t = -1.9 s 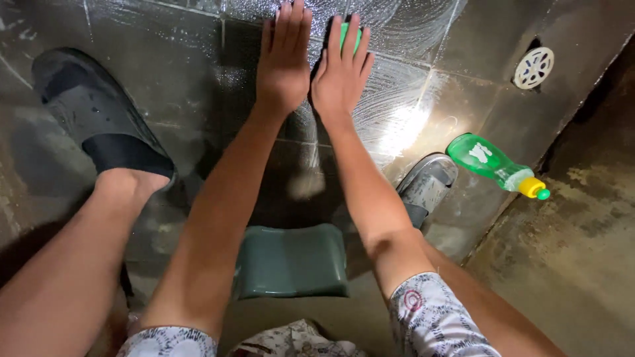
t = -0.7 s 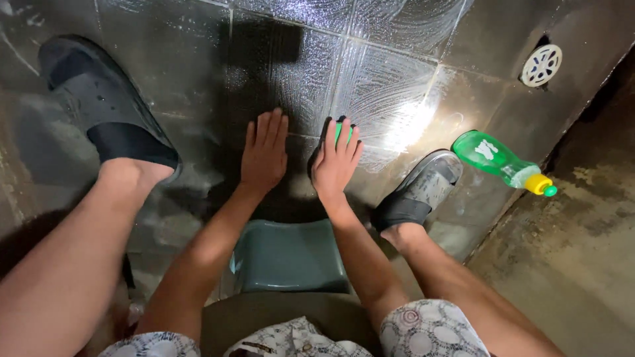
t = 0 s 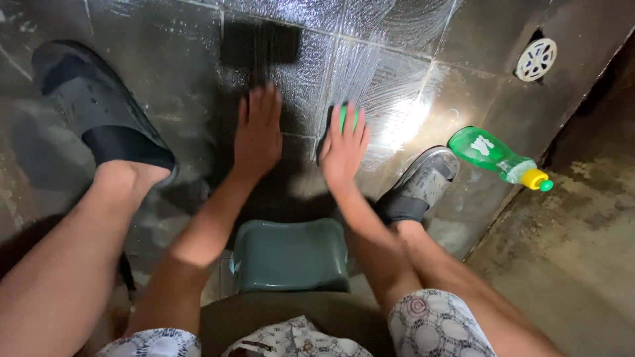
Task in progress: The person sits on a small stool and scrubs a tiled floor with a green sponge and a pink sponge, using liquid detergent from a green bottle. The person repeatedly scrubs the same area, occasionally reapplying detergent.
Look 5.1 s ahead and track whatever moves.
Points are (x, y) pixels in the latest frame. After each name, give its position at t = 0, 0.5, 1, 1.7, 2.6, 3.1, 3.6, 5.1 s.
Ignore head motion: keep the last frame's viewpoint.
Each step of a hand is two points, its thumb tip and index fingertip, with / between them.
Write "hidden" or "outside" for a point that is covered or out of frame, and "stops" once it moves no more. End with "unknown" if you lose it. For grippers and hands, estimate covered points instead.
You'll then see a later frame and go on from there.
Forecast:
green scrub brush: (347, 121) (386, 40) (361, 134) (376, 129) (402, 133) (412, 104) (430, 89) (380, 140)
left hand: (276, 122)/(280, 90) (270, 49)/(272, 9) (270, 143)/(272, 117) (270, 135)/(268, 109) (250, 140)/(248, 112) (263, 88)/(257, 54) (246, 69)/(243, 34) (277, 135)/(281, 108)
right hand: (331, 129)/(336, 106) (365, 50)/(375, 21) (344, 140)/(350, 120) (363, 137)/(369, 116) (385, 143)/(395, 124) (394, 110)/(404, 90) (415, 91)/(427, 70) (369, 148)/(371, 132)

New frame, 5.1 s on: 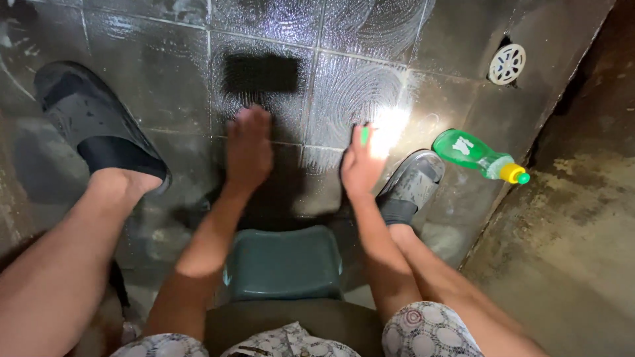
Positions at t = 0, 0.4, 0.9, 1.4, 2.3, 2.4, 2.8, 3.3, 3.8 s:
green scrub brush: (365, 138) (385, 63) (368, 132) (350, 56) (358, 63) (336, 78) (395, 105) (344, 57) (366, 55)
left hand: (263, 135)/(266, 108) (262, 59)/(263, 21) (262, 144)/(265, 117) (289, 66)/(302, 25) (291, 70)/(312, 28) (315, 89)/(322, 60) (238, 98)/(240, 67) (289, 69)/(301, 33) (277, 62)/(277, 30)
right hand: (355, 146)/(355, 130) (376, 68)/(380, 44) (359, 139)/(360, 123) (340, 62)/(337, 39) (349, 71)/(346, 48) (324, 90)/(322, 66) (382, 113)/(385, 94) (334, 65)/(334, 38) (358, 68)/(359, 39)

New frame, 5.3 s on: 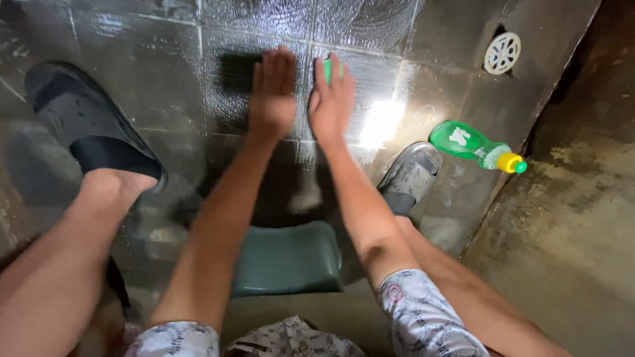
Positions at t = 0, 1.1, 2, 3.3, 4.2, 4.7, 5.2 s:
green scrub brush: (331, 73) (365, 101) (328, 119) (380, 151) (384, 136) (388, 89) (384, 54)
left hand: (280, 87)/(290, 55) (234, 112)/(224, 80) (289, 137)/(296, 109) (230, 164)/(224, 136) (222, 139)/(216, 108) (233, 89)/(228, 40) (258, 62)/(255, 20)
right hand: (321, 85)/(319, 57) (354, 115)/(364, 86) (316, 129)/(318, 110) (369, 159)/(376, 146) (372, 140)/(381, 121) (376, 93)/(384, 72) (369, 57)/(378, 37)

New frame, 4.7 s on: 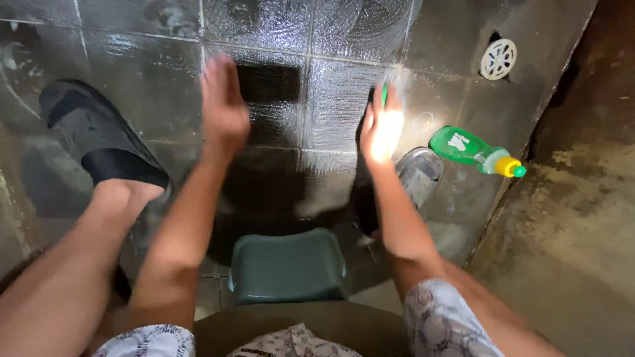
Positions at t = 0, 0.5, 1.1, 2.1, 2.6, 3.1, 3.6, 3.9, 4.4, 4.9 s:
green scrub brush: (385, 99) (380, 65) (359, 104) (336, 57) (325, 101) (310, 114) (305, 136) (313, 136) stops
left hand: (233, 105)/(227, 60) (258, 78)/(253, 39) (274, 114)/(276, 85) (292, 68)/(292, 38) (306, 106)/(305, 81) (297, 127)/(296, 98) (280, 185)/(269, 148) (270, 231)/(255, 205) (282, 282)/(282, 252) outside
right hand: (371, 104)/(379, 84) (365, 70)/(372, 51) (344, 107)/(349, 86) (322, 65)/(324, 40) (306, 102)/(309, 83) (293, 124)/(294, 106) (306, 179)/(319, 146) (322, 234)/(338, 207) outside/(511, 338) outside

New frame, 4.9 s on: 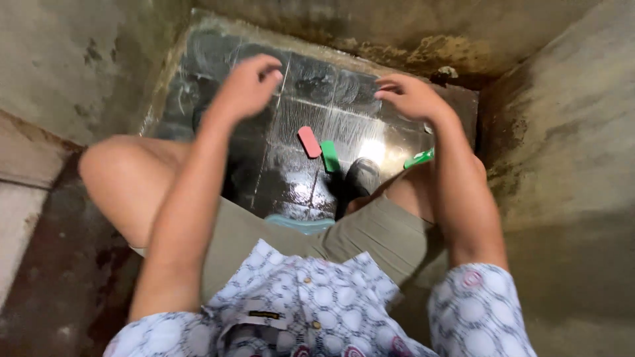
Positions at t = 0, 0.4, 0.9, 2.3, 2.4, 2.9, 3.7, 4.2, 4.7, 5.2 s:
green scrub brush: (329, 156) (329, 156) (329, 156) (329, 156) (332, 159) (326, 141) (322, 142) (322, 140) (312, 134) (272, 120)
pink scrub brush: (309, 142) (309, 142) (309, 142) (309, 142) (312, 139) (312, 135) (306, 136) (304, 135) (298, 132) (256, 121)
green detergent bottle: (421, 159) (421, 159) (421, 159) (421, 159) (421, 159) (421, 159) (421, 159) (430, 153) (418, 130) (373, 81)
small blue-green plastic stool: (300, 225) (300, 225) (300, 212) (298, 205) stops
left hand: (276, 72)/(280, 64) (295, 133)/(298, 134) (311, 210)/(308, 208) (299, 129)/(291, 128) (310, 117)/(300, 111) (323, 136)/(323, 126) (325, 152)/(322, 129) (331, 147)/(319, 126) (313, 140)/(309, 121) (283, 126)/(265, 110)
right hand: (376, 96)/(376, 82) (350, 80)/(347, 67) (330, 155)/(331, 157) (319, 176)/(320, 184) (335, 148)/(342, 153) (323, 156)/(333, 143) (404, 150)/(406, 149) (428, 136)/(445, 149) (415, 115)/(430, 126) (365, 65)/(391, 72)

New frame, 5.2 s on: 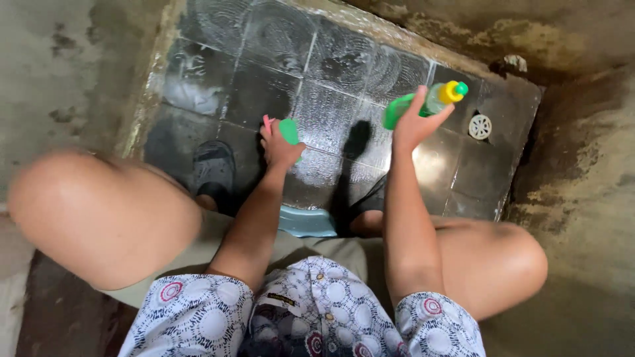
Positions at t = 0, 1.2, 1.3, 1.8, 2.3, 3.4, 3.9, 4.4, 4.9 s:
green scrub brush: (289, 132) (282, 132) (282, 135) (279, 137) (291, 134) (265, 193) stops
pink scrub brush: (269, 126) (262, 127) (263, 131) (261, 134) (276, 126) (217, 215) stops
green detergent bottle: (422, 104) (319, 133) (318, 134) (321, 142) (325, 149) stops
worn wooden door: (25, 288) (25, 288) (25, 288) (25, 288) (25, 288) (25, 288) outside outside outside
left hand: (302, 146)/(281, 123) (289, 147)/(264, 125) (290, 150)/(266, 130) (287, 149)/(261, 131) (300, 145)/(276, 121) outside outside outside outside
right hand: (418, 89)/(449, 101) (308, 126)/(333, 115) (311, 129)/(331, 120) (314, 137)/(335, 129) (303, 153)/(303, 148) (89, 150)/(76, 149) outside outside (101, 107)/(90, 97)

